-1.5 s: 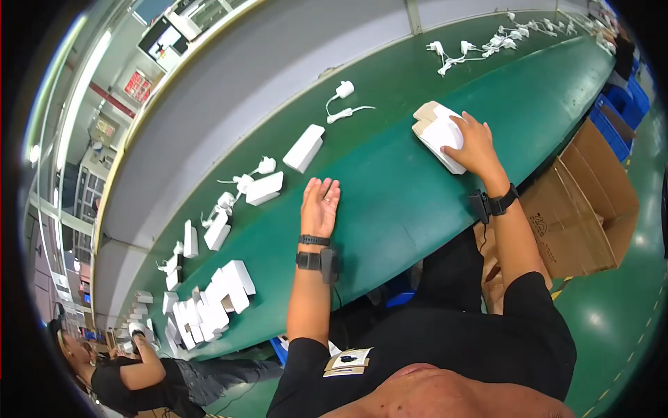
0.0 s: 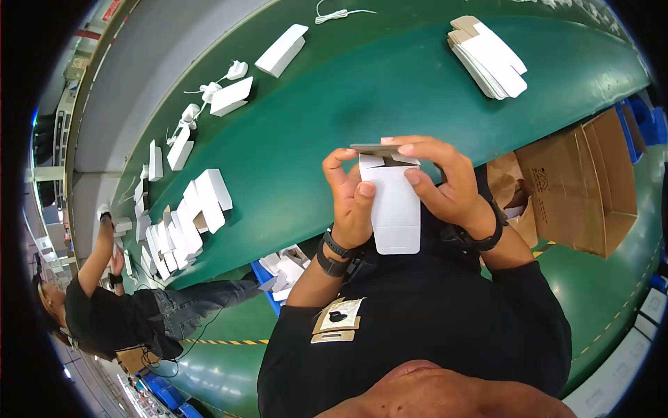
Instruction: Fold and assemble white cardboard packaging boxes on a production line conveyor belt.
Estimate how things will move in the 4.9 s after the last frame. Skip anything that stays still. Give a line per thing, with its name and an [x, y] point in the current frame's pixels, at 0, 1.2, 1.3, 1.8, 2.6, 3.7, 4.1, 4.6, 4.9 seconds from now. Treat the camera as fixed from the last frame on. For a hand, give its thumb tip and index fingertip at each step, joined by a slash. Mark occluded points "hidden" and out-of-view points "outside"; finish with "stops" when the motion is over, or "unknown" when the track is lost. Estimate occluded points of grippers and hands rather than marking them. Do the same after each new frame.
white cardboard box: [394, 199] [412, 164] [412, 157] [347, 56] [310, 24] stops
white cardboard box: [488, 54] [488, 54] [488, 54] [488, 54] [442, 19] [454, 83] [468, 108] [487, 116] [493, 111]
left hand: [367, 182]/[347, 146] [388, 153]/[387, 133] [393, 145]/[393, 129] [313, 52]/[313, 55] [413, 74]/[407, 57] [457, 114]/[445, 70] [465, 105]/[432, 70] [468, 109]/[432, 72] [480, 119]/[439, 69]
right hand: [404, 170]/[394, 155] [416, 148]/[409, 139] [418, 136]/[411, 129] [461, 57]/[472, 33] [478, 44]/[474, 36] [483, 106]/[485, 81] [487, 107]/[478, 86] [494, 95]/[488, 88] [493, 96]/[491, 89]

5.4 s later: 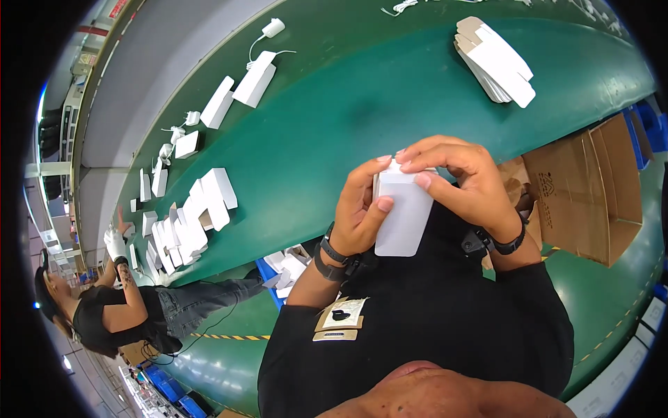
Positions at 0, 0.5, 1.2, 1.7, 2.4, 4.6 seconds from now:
white cardboard box: [403, 209] [373, 115] [314, 35] stops
white cardboard box: [497, 59] [497, 59] [395, 79] [439, 140] [488, 167] [378, 7]
white cardboard box: hidden hidden [506, 51] [506, 51] [506, 51] [539, 43]
left hand: [391, 201]/[375, 154] [350, 93]/[346, 84] [422, 117]/[394, 74] [399, 181]/[408, 132] [442, 159]/[413, 124] [359, 30]/[362, 29]
right hand: [421, 184]/[410, 171] [471, 90]/[479, 57] [439, 117]/[437, 96] [443, 126]/[441, 100] [476, 143]/[472, 124] [533, 60]/[538, 46]

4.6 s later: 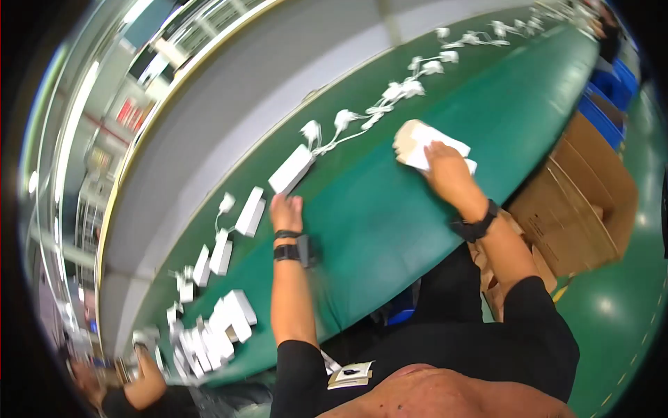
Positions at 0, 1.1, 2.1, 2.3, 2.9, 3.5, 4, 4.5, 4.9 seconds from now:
white cardboard box: [291, 169] [249, 180] stops
white cardboard box: [433, 144] [437, 133] [402, 285] [397, 280] [392, 293] [408, 286] [347, 196] [300, 174] [300, 174]
white cardboard box: hidden hidden [458, 138] [458, 138] [458, 138] [458, 138] [459, 128] [413, 139] [430, 230]
left hand: [281, 194]/[285, 192] [428, 280]/[437, 271] [406, 289]/[402, 239] [399, 275]/[370, 236] [394, 285]/[360, 252] [404, 290]/[384, 260] [320, 200]/[317, 198] [384, 190]/[371, 174] [440, 264]/[421, 212]
right hand: [427, 171]/[429, 152] [437, 148]/[448, 122] [422, 257]/[418, 241] [411, 242]/[405, 225] [409, 261]/[398, 254] [419, 275]/[408, 265] [465, 149]/[467, 125] [451, 156]/[444, 149] [439, 209]/[441, 196]

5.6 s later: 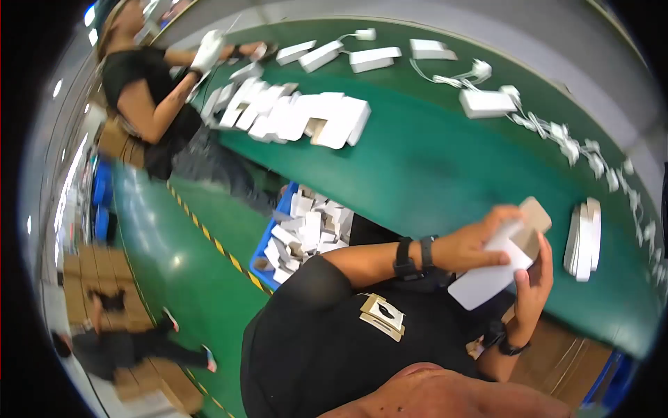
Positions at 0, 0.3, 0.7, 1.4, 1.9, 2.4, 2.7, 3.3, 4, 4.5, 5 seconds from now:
white cardboard box: [499, 259] [479, 271] [456, 274] [459, 326] [474, 316] [535, 129] [573, 154] stops
white cardboard box: [584, 238] [584, 238] [584, 238] [584, 238] [584, 238] [594, 257] [597, 252] [603, 260] [565, 316] [531, 308] [530, 330]
left hand: [508, 261]/[514, 202] [500, 251]/[502, 211] [488, 265]/[495, 211] [498, 311]/[512, 286] [502, 277]/[511, 265] [502, 116]/[499, 112] [529, 164]/[532, 160] [543, 283]/[546, 287] [539, 346]/[569, 271] [525, 330]/[540, 261] [526, 328]/[540, 295]
right hand: [516, 268]/[529, 241] [525, 252]/[522, 241] [510, 247]/[510, 237] [522, 286]/[524, 279] [511, 297]/[514, 278] [578, 274]/[594, 268] [591, 269]/[612, 265] [596, 278]/[616, 277] [573, 323]/[595, 311] [535, 331]/[542, 316] [539, 328]/[544, 310]

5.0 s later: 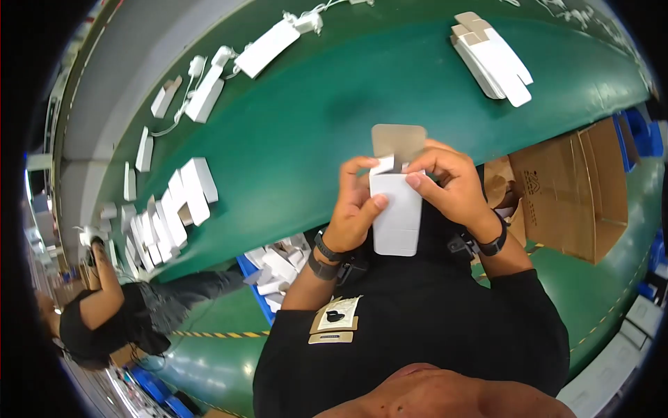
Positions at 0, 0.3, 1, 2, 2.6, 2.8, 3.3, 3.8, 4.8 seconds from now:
white cardboard box: [397, 199] [381, 195] [388, 186] [308, 40] [308, 31] stops
white cardboard box: [495, 57] [495, 57] [495, 57] [490, 50] [504, 54] [519, 55] [540, 66] [480, 163] [471, 234]
left hand: [388, 201]/[375, 160] [382, 194]/[344, 145] [392, 184]/[379, 152] [297, 57]/[289, 56] [427, 196]/[434, 181] [433, 201]/[443, 186] [466, 188]/[469, 161] [461, 205]/[470, 142] [462, 176]/[450, 139]
right hand: [411, 187]/[401, 167] [397, 177]/[395, 161] [413, 174]/[400, 157] [502, 72]/[508, 51] [499, 81]/[518, 62] [522, 76]/[531, 71] [527, 92]/[527, 89] [503, 175]/[501, 146] [502, 175]/[488, 149]

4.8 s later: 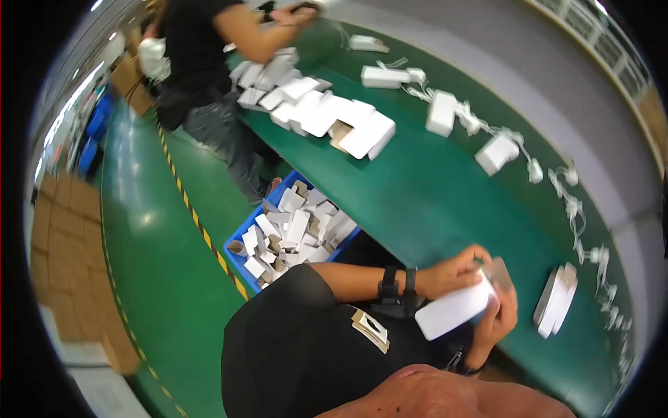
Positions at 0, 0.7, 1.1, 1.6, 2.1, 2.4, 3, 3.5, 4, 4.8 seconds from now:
white cardboard box: [462, 302] [491, 308] [495, 299] [476, 283] [499, 144] [509, 157] stops
white cardboard box: [556, 299] [556, 299] [556, 299] [556, 299] [560, 286] [559, 299] [561, 297] [566, 293] [550, 284] [521, 322]
left hand: [478, 280]/[489, 261] [461, 307]/[485, 264] [467, 294]/[482, 274] [498, 258]/[500, 250] [492, 142]/[485, 140] [513, 224]/[513, 215] [486, 316]/[487, 320] [494, 320]/[495, 323] [540, 313]/[544, 282] [521, 330]/[534, 299]
right hand: [494, 297]/[499, 283] [475, 301]/[483, 296] [483, 299]/[487, 292] [515, 292]/[518, 278] [558, 291]/[566, 287] [561, 307]/[560, 314] [543, 310]/[558, 306] [555, 308]/[568, 303] [544, 322]/[554, 315] [524, 337]/[537, 325]

